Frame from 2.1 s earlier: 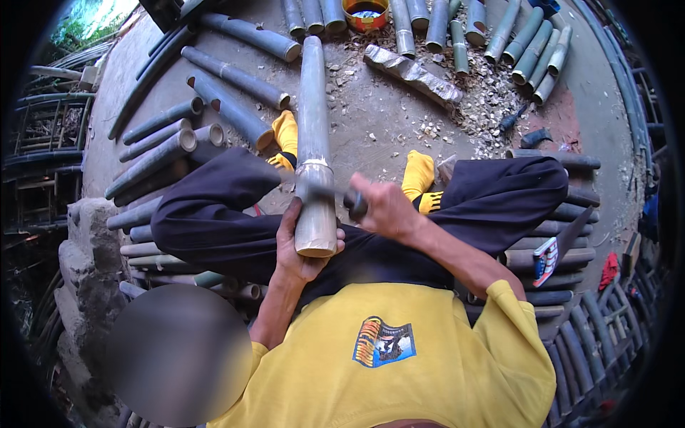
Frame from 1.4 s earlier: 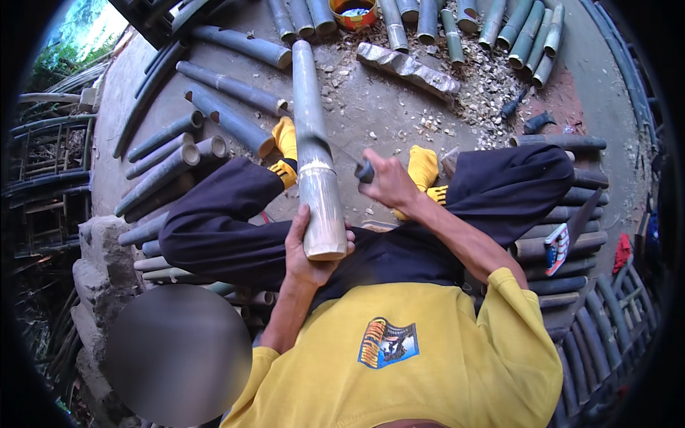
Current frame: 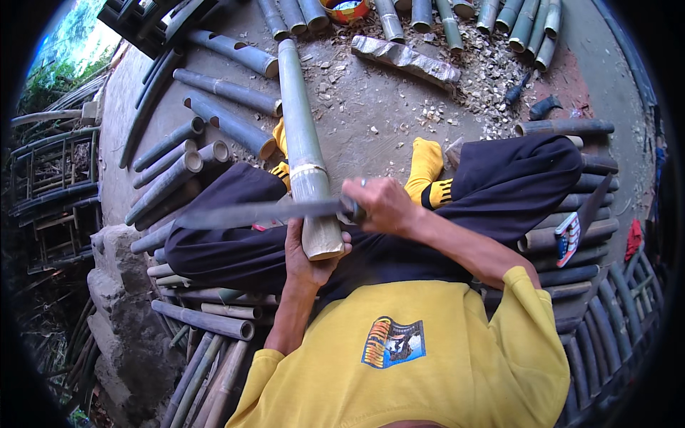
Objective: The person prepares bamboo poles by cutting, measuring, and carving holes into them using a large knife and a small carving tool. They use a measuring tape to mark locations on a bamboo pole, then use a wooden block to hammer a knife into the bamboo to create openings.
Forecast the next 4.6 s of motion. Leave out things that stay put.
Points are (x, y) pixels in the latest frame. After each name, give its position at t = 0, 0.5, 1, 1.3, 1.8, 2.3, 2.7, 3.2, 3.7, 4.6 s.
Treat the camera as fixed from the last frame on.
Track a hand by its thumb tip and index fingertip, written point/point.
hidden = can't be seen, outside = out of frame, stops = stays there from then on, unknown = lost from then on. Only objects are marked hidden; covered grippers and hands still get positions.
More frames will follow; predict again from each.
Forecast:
grey-green bamboo pole: (305, 152) (302, 154) (302, 155) (300, 153) (299, 153) (299, 158) (299, 154) (296, 154) (297, 156) (301, 202)
large knife with dark handle: (276, 213) (276, 217) (278, 206) (283, 206) (276, 212) (278, 206) (298, 141) (296, 165) (274, 188) (329, 103)
left hand: (290, 209)/(328, 211) (292, 210)/(331, 209) (294, 213)/(331, 211) (288, 209)/(329, 208) (290, 208)/(332, 207) (289, 215)/(328, 214) (289, 211)/(330, 211) (285, 211)/(326, 209) (288, 214)/(330, 210) (275, 291)/(307, 276)
right hand: (358, 201)/(355, 186) (351, 208)/(350, 191) (354, 206)/(354, 193) (351, 194)/(351, 180) (347, 202)/(345, 186) (354, 206)/(350, 191) (358, 166)/(356, 151) (351, 178)/(350, 164) (352, 198)/(350, 179) (371, 146)/(376, 125)

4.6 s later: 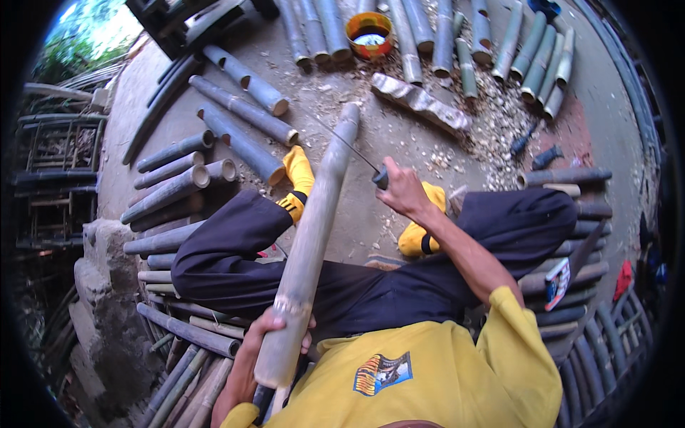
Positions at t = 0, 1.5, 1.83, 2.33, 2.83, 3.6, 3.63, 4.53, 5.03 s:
grey-green bamboo pole: (310, 241) (319, 227) (325, 225) (325, 223) (327, 221) (321, 225) (319, 225) (313, 229) (304, 229)
large knife with dark handle: (345, 142) (325, 155) (350, 125) (360, 131) (342, 129) (342, 146) (325, 143) (348, 135) (327, 141)
left hand: (280, 323)/(309, 310) (269, 331)/(300, 323) (281, 324)/(303, 319) (279, 320)/(309, 315) (271, 313)/(312, 310) (278, 312)/(312, 312) (277, 313)/(311, 312) (274, 307)/(310, 306) (270, 301)/(313, 305)
right hand: (379, 189)/(387, 170) (380, 164)/(377, 157) (389, 155)/(384, 147) (385, 155)/(383, 147) (374, 160)/(373, 154) (377, 159)/(376, 153) (376, 159)/(375, 153) (368, 158)/(371, 153) (358, 158)/(357, 153)

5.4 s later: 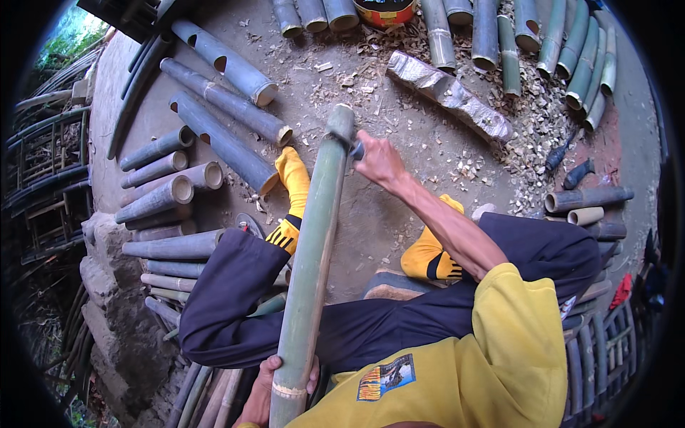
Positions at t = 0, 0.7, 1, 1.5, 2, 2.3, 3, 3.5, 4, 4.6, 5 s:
grey-green bamboo pole: (310, 260) (311, 258) (310, 256) (307, 257) (307, 256) (305, 256) (301, 259) (172, 205) (264, 253) (310, 278) (321, 280)
large knife with dark handle: (335, 136) (317, 126) (338, 111) (329, 111) (333, 114) (329, 116) (326, 119) (421, 19) (401, 133) (383, 153) (391, 151)
left hand: (274, 359)/(319, 341) (272, 347)/(321, 336) (275, 351)/(316, 334) (273, 345)/(320, 333) (272, 345)/(317, 331) (270, 343)/(317, 331) (278, 363)/(322, 335) (240, 287)/(241, 207) (314, 243)/(284, 213) (354, 267)/(305, 237) (365, 266)/(316, 235)
right hand: (362, 162)/(362, 153) (366, 159)/(364, 152) (370, 147)/(370, 140) (366, 147)/(363, 144) (368, 149)/(362, 143) (360, 152)/(358, 146) (361, 146)/(362, 139) (419, 91)/(434, 79) (423, 208)/(436, 188) (414, 219)/(428, 198) (419, 213)/(431, 198)

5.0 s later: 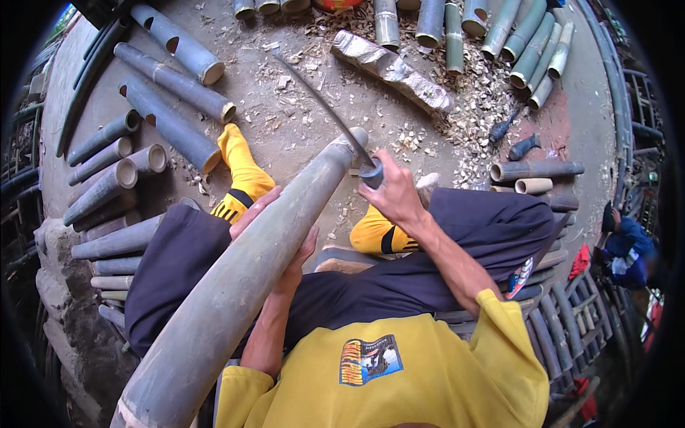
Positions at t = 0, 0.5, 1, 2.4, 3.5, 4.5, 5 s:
grey-green bamboo pole: (268, 244) (265, 240) (272, 249) (243, 147) (260, 100) (187, 78) (187, 78)
large knife with dark handle: (334, 116) (355, 124) (334, 113) (624, 165) (533, 125) (535, 113) (535, 113)
dark blue-grey bamboo pole: (430, 21) (430, 21) (430, 21) (430, 21) (430, 21) (430, 21) (447, 25)
left hand: (312, 227)/(260, 194) (312, 228)/(263, 187) (317, 229)/(274, 196) (323, 162)/(290, 129) (274, 85)/(270, 92) (379, 37)/(376, 26) (433, 58)/(413, 53)
right hand: (364, 175)/(375, 159) (366, 176)/(377, 158) (365, 176)/(375, 161) (606, 176)/(624, 164) (527, 131)/(540, 129) (412, 29)/(441, 21) (415, 113)/(429, 92)

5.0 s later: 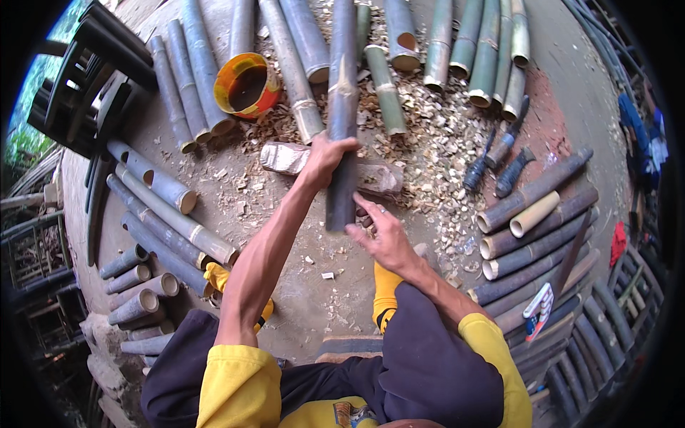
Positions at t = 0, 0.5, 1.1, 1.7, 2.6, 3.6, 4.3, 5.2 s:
dark blue-grey bamboo pole: (342, 107) (330, 179) (339, 160) (343, 119) (337, 25) stops
pale green-tan bamboo pole: (289, 64) (289, 64) (289, 64) (289, 64) (301, 188) (319, 187) (355, 264) (355, 264)
rough wooden support log: (332, 168) (344, 150) (344, 153) (344, 153) (344, 153) (341, 148) (335, 159) (335, 159)
left hand: (359, 140)/(346, 136) (339, 270)/(321, 249) (344, 249)/(331, 226) (318, 119)/(290, 115) (319, 175)/(314, 168) (299, 183)/(299, 140) (341, 210)/(310, 189) (140, 264)/(140, 240)
right hand: (352, 219)/(366, 183) (397, 157)/(388, 128) (341, 238)/(355, 216) (346, 211)/(361, 182) (326, 271)/(334, 237) (335, 243)/(360, 211) (379, 251)/(390, 221) (407, 334)/(416, 323)

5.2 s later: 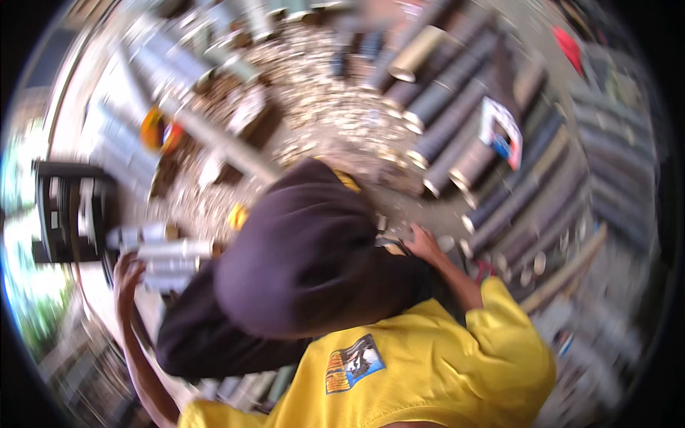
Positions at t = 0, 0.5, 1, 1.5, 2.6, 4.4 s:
tape measure: hidden (307, 326) (307, 326) (307, 326) (296, 182) (317, 195)
left hand: (148, 255)/(145, 240) (316, 295)/(293, 288) (315, 312)/(303, 310) (275, 228)/(262, 222) (283, 170)/(288, 155) (304, 197)/(296, 187)
right hand: (410, 240)/(415, 227) (401, 198)/(400, 185) (376, 187)/(375, 176) (385, 177)/(384, 167) (290, 170)/(289, 155) outside

